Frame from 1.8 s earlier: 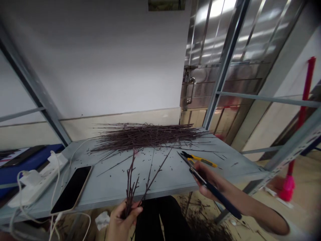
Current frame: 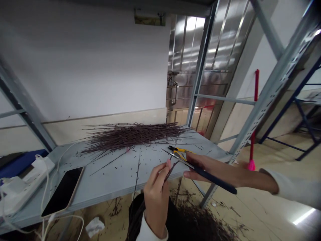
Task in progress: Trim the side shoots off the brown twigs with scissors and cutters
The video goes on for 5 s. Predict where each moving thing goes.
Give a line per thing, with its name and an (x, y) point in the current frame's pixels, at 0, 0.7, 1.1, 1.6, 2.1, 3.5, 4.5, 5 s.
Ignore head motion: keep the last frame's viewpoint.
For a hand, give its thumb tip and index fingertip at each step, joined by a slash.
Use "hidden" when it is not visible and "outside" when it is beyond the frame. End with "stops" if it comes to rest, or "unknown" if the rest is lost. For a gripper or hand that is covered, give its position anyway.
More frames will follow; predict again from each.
small bunch of brown twigs: (163, 179) (155, 177) (150, 176) (153, 179) (158, 181) (139, 174) (141, 181) (142, 183)
left hand: (164, 175)/(173, 164) (168, 171)/(170, 169) (162, 170)/(163, 169) (163, 169)/(166, 169) (159, 174)/(168, 167) (149, 164)/(149, 163) (151, 167)/(153, 167) (153, 170)/(155, 170)
right hand: (182, 176)/(188, 169) (181, 175)/(189, 165) (177, 176)/(190, 166) (177, 179)/(190, 170) (177, 175)/(189, 170) (175, 165)/(177, 162) (189, 164)/(183, 152) (181, 156)/(180, 152)

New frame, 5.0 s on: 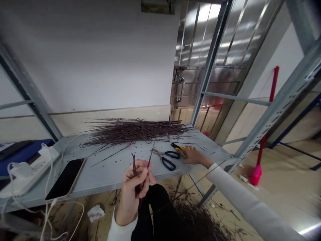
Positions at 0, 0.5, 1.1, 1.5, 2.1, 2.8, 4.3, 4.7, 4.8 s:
small bunch of brown twigs: (136, 179) (143, 174) (143, 174) (146, 175) (146, 174) (147, 174) (143, 170) (140, 167) (140, 167)
yellow-handled cutters: (181, 150) (191, 148) (183, 165) (185, 170) (187, 169) (185, 169) (223, 159) (218, 145) (201, 147)
left hand: (148, 167)/(150, 167) (156, 166)/(157, 168) (156, 164)/(155, 166) (161, 168)/(160, 170) (161, 168)/(160, 170) (162, 168)/(161, 170) (156, 163)/(156, 165) (153, 160)/(154, 163) (152, 159)/(155, 163)
right hand: (181, 155)/(180, 150) (187, 154)/(183, 152) (179, 175)/(171, 163) (179, 177)/(171, 167) (180, 175)/(173, 168) (179, 175)/(175, 168) (229, 159)/(205, 169) (210, 141)/(204, 140) (194, 147)/(197, 145)

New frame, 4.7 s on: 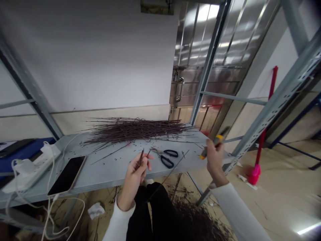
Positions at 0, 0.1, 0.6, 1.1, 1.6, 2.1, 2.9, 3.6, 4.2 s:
small bunch of brown twigs: (139, 163) (139, 163) (140, 158) (135, 158) (133, 160) (131, 160) (131, 163) (132, 163) (136, 165)
dark blue-handled scissors: (166, 156) (166, 156) (166, 156) (166, 156) (166, 156) (166, 156) (165, 157) (171, 170) (169, 175)
yellow-handled cutters: (215, 143) (198, 145) (185, 149) stops
left hand: (151, 156)/(153, 159) (150, 155)/(153, 160) (148, 150)/(151, 155) (146, 150)/(147, 155) (145, 158)/(140, 153) (143, 157)/(142, 156) (145, 157)/(143, 159) (146, 157)/(144, 160) (151, 161)/(147, 165)
right hand: (207, 139)/(202, 138) (192, 145)/(194, 143) (179, 149)/(181, 146) (142, 167)/(142, 166) (138, 168)/(139, 168) (139, 161)/(141, 162) (166, 160)/(165, 154) (165, 171)/(165, 171) (156, 178)/(167, 175)

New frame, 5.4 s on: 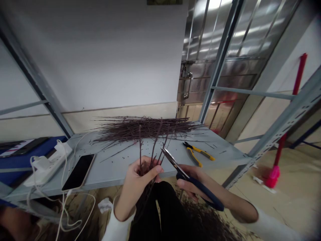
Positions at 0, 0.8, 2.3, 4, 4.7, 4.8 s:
small bunch of brown twigs: (146, 170) (146, 171) (150, 167) (152, 165) (140, 167) (140, 166)
dark blue-handled scissors: (187, 177) (187, 180) (189, 175) hidden (170, 153) (173, 152)
left hand: (163, 166)/(156, 168) (162, 166)/(159, 167) (163, 165)/(159, 167) (160, 162)/(154, 167) (153, 161)/(152, 166) (153, 162)/(151, 166)
right hand: (174, 181)/(180, 183) (173, 181)/(187, 181) (175, 179)/(188, 171) unknown

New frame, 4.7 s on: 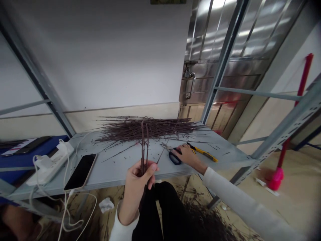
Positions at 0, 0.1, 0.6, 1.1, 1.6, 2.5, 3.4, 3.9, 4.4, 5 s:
small bunch of brown twigs: (144, 167) (144, 167) (147, 166) (150, 164) (150, 166) (155, 168) (155, 172) (156, 176) (154, 176) (163, 173)
yellow-handled cutters: (199, 151) (199, 151) (202, 154) (198, 175) (199, 181) (185, 168) (185, 189) (185, 176) (191, 189) (192, 189)
left hand: (157, 162)/(155, 167) (157, 163)/(155, 167) (160, 163)/(158, 168) (165, 158)/(161, 163) (166, 161)/(161, 165) (167, 164)/(163, 169) (161, 171)/(162, 171) (164, 169)/(163, 183) (166, 175)/(160, 188) (163, 174)/(169, 176)
right hand: (175, 151)/(178, 150) (182, 151)/(184, 148) (201, 161)/(202, 153) (186, 182)/(181, 170) (185, 186)/(178, 173) (180, 177)/(180, 168) (184, 192)/(173, 193) (177, 180)/(173, 167) (181, 192)/(174, 184) (180, 186)/(174, 183)

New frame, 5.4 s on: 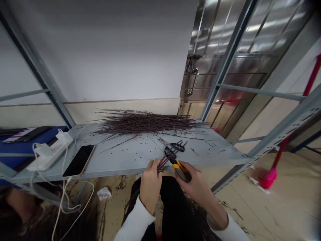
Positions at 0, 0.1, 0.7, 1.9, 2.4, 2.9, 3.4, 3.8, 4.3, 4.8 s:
small bunch of brown twigs: (160, 167) (159, 165) (161, 167) (158, 174) (149, 164) (146, 165) (148, 168) (154, 169) (156, 168) (157, 167)
yellow-handled cutters: (178, 167) (179, 167) (180, 166) (171, 181) (175, 175) (171, 170) (175, 169) (179, 185) (176, 170) (176, 176)
left hand: (155, 171)/(163, 163) (154, 170)/(162, 162) (154, 169)/(163, 159) (154, 167)/(161, 162) (163, 163)/(159, 176) (160, 162)/(156, 174) (156, 165)/(155, 177) (158, 169)/(160, 178) (158, 165)/(162, 172) (157, 166)/(161, 172)
right hand: (177, 172)/(175, 162) (178, 172)/(176, 162) (181, 173)/(180, 160) (170, 178)/(163, 181) (172, 182)/(165, 178) (166, 174)/(163, 165) (175, 175)/(168, 163) (181, 188)/(172, 188) (173, 174)/(171, 163) (170, 178)/(168, 176)

